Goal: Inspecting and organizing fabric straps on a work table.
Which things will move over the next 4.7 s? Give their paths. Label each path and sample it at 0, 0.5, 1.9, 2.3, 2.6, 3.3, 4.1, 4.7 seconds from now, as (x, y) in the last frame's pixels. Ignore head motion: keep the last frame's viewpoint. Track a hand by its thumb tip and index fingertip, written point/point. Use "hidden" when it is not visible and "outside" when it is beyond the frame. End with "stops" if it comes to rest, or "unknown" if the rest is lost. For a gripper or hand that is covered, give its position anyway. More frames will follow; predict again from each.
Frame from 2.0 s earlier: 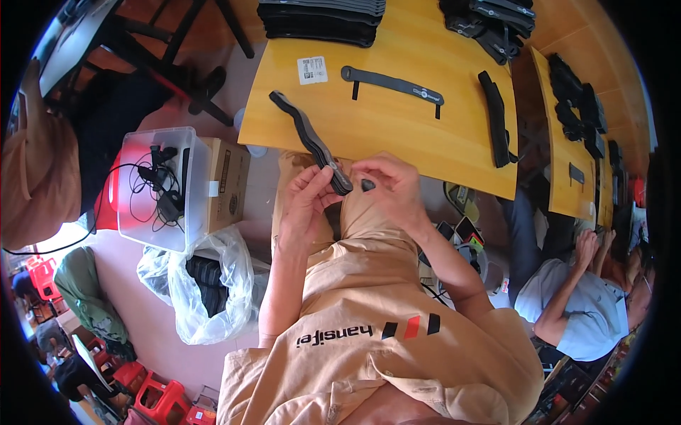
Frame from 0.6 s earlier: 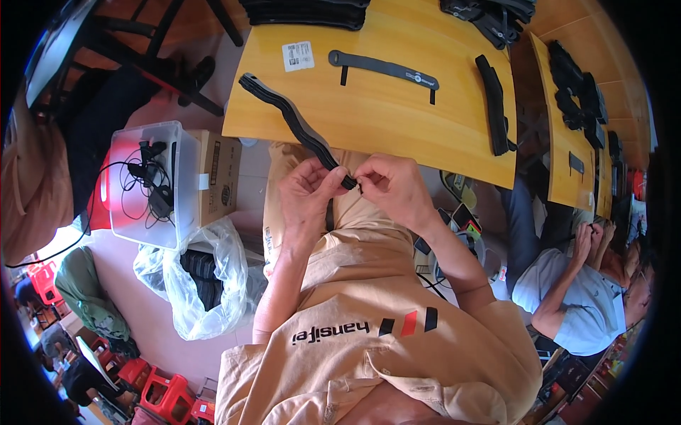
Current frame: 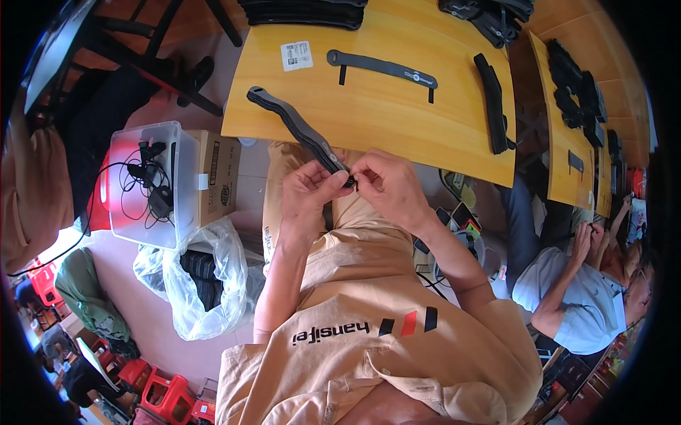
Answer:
stack of gray fabric straps: (301, 130) (301, 130) (312, 122) (307, 120) (309, 117) (315, 117) (318, 118) (326, 176)
left hand: (343, 173)/(342, 158) (340, 169)/(338, 156) (337, 175)/(342, 185) (339, 172)/(339, 181) (332, 173)/(337, 180) (330, 174)/(337, 179) (329, 165)/(334, 182) (325, 229)/(326, 249)
right hand: (362, 176)/(357, 172) (359, 178)/(354, 172) (349, 173)/(347, 168) (351, 171)/(349, 166) (344, 178)/(346, 171) (347, 170)/(346, 164) (343, 171)/(340, 168) (340, 234)/(350, 231)

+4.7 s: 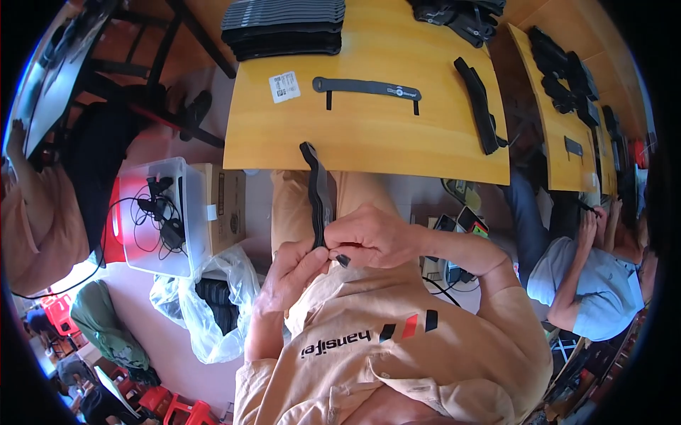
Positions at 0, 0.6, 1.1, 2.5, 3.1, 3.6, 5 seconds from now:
stack of gray fabric straps: (317, 199) (325, 184) (343, 217) (242, 146) stops
single gray fabric strap: hidden hidden hidden (409, 199) (389, 185) (383, 159) (364, 100)
left hand: (323, 247)/(327, 266) (319, 224)/(320, 250) (312, 258)/(307, 281) (262, 172)/(281, 188) (375, 184)/(378, 168) (353, 167)/(362, 165) (311, 95)/(308, 96)
right hand: (338, 251)/(347, 247) (337, 235)/(354, 220) (356, 228)/(350, 228) (447, 192)/(437, 186) (433, 167)/(424, 147) (432, 142)/(433, 135) (419, 108)/(425, 101)

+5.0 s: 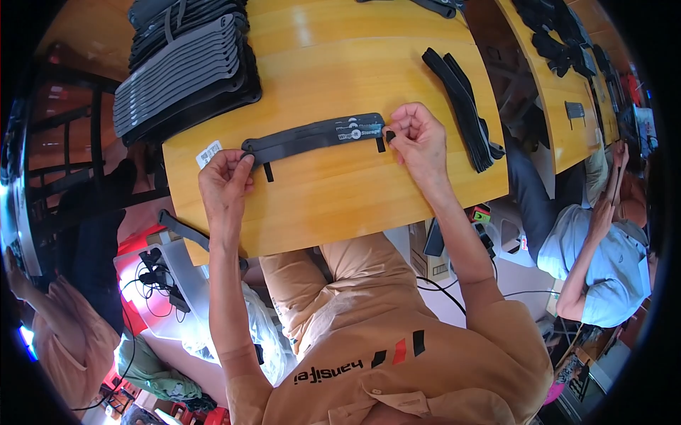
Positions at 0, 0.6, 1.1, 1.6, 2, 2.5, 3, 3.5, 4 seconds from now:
left hand: (250, 156)/(248, 156) (249, 155)/(247, 155) (248, 154)/(246, 156) (248, 153)/(246, 156) (248, 153)/(246, 157) (249, 151)/(244, 155) (240, 153)/(230, 145) (324, 171)/(294, 129) (332, 177)/(296, 131)
right hand: (387, 130)/(393, 119) (387, 130)/(392, 118) (386, 129)/(391, 119) (385, 129)/(390, 121) (384, 128)/(390, 120) (384, 129)/(389, 121) (391, 128)/(388, 119) (333, 177)/(337, 133) (342, 172)/(348, 127)

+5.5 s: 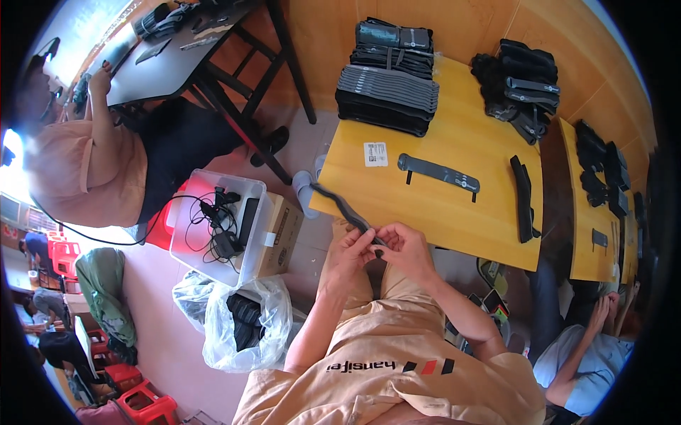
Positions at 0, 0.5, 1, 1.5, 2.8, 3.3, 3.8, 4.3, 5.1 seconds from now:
stack of gray fabric straps: (346, 210) (370, 195) (371, 198) (363, 193) (372, 198) (363, 200) (371, 200) (372, 201) (391, 202)
left hand: (365, 228)/(373, 228) (385, 218)/(393, 216) (398, 231)/(395, 221) (402, 235)/(395, 223) (403, 235)/(397, 224) (402, 235)/(394, 223) (404, 242)/(398, 227) (404, 242)/(400, 229) (403, 242)/(406, 230)
right hand: (377, 245)/(377, 233) (413, 239)/(408, 230) (414, 249)/(411, 242) (411, 247)/(408, 241) (411, 251)/(408, 245) (411, 244)/(407, 239) (412, 244)/(411, 238) (413, 248)/(417, 248) (413, 257)/(420, 252)

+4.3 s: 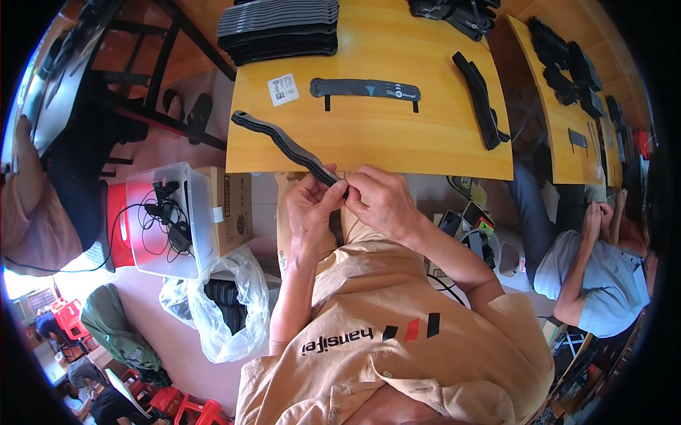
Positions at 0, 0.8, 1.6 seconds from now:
stack of gray fabric straps: (288, 148) (308, 144) (335, 197)
left hand: (342, 184)/(335, 169) (337, 185)/(342, 169) (342, 241)/(338, 261)
right hand: (354, 188)/(358, 188) (354, 201)/(360, 192) (358, 239)/(365, 248)

